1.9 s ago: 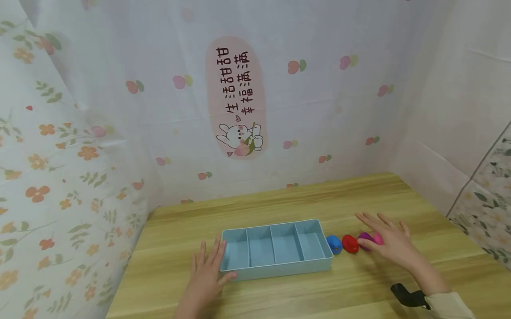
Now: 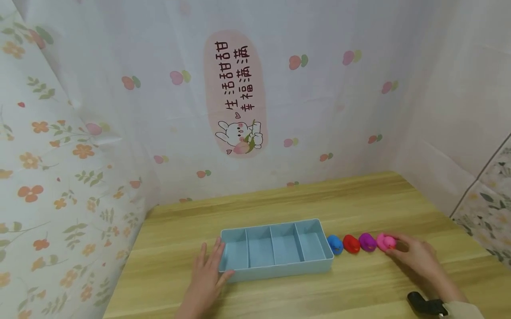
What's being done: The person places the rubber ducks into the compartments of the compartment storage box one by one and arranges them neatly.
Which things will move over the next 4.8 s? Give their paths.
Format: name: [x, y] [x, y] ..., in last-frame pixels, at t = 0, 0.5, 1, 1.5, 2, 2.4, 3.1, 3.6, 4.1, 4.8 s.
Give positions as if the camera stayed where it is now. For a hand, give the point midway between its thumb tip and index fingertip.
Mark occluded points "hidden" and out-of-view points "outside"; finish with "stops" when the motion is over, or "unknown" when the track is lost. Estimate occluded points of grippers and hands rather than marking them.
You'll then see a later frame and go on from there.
pink rubber duck: [386, 242] [387, 238] [379, 234] [363, 229] [344, 231] [332, 230] [309, 231] [295, 232] [284, 236] [265, 239]
right hand: [390, 244] [393, 241] [383, 236] [366, 231] [348, 232] [335, 231] [312, 233] [298, 235] [286, 238] [266, 242]

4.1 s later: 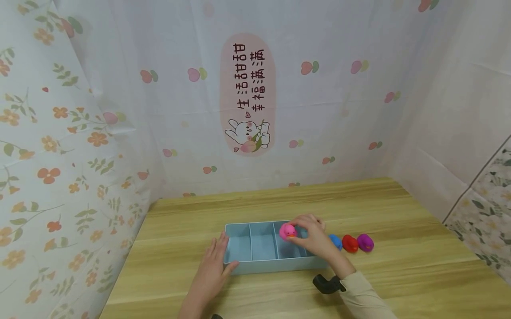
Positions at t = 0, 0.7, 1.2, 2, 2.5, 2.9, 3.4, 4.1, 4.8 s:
pink rubber duck: [287, 231] [269, 234] [252, 235] [239, 243] [237, 247] stops
right hand: [289, 234] [270, 237] [253, 238] [239, 246] [240, 251] [240, 254] [239, 248] [253, 239] [275, 234]

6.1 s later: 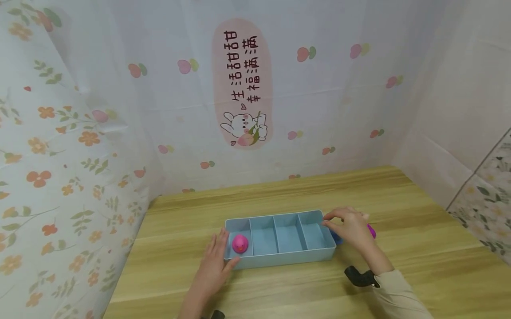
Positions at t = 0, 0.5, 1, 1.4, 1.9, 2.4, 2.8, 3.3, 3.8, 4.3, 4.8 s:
purple rubber duck: [372, 232] [372, 232] [372, 232] [367, 233] [367, 232] [369, 230] [367, 225] [358, 220] [346, 219] [329, 219] [319, 222]
right hand: [327, 223] [348, 223] [362, 227] [368, 230] [368, 235] [371, 231] [370, 226] [360, 220] [348, 220] [331, 220] [321, 223]

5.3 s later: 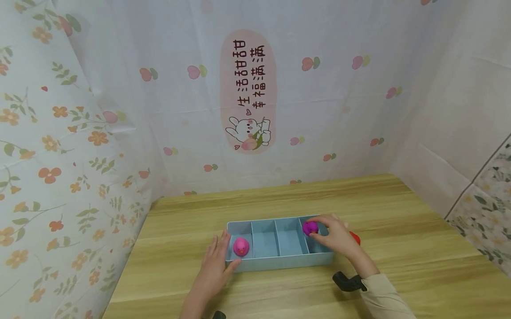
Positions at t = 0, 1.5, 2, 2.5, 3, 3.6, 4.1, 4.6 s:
purple rubber duck: [311, 229] [271, 234] [265, 241] [264, 244] stops
right hand: [312, 231] [272, 238] [266, 245] [266, 247] [266, 248] [269, 242] [277, 242] [286, 241]

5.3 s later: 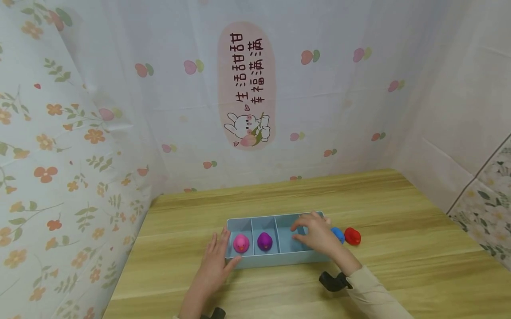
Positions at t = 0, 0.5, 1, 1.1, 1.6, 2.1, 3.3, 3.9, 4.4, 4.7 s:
red rubber duck: [352, 237] [352, 237] [352, 237] [352, 237] [352, 237] [352, 236] [353, 235] [352, 229] [345, 224] [341, 224]
right hand: [294, 236] [308, 234] [327, 230] [331, 230] [347, 231] [355, 236] [355, 237] [355, 230] [348, 226] [344, 225]

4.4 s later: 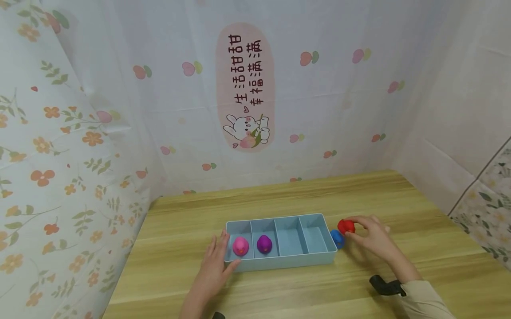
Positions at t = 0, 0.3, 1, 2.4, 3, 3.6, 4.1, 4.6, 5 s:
red rubber duck: [346, 227] [341, 226] [322, 224] [291, 234] [287, 239] stops
right hand: [349, 228] [344, 227] [325, 226] [292, 239] [289, 242] [289, 240] [303, 227] [321, 224] [334, 226]

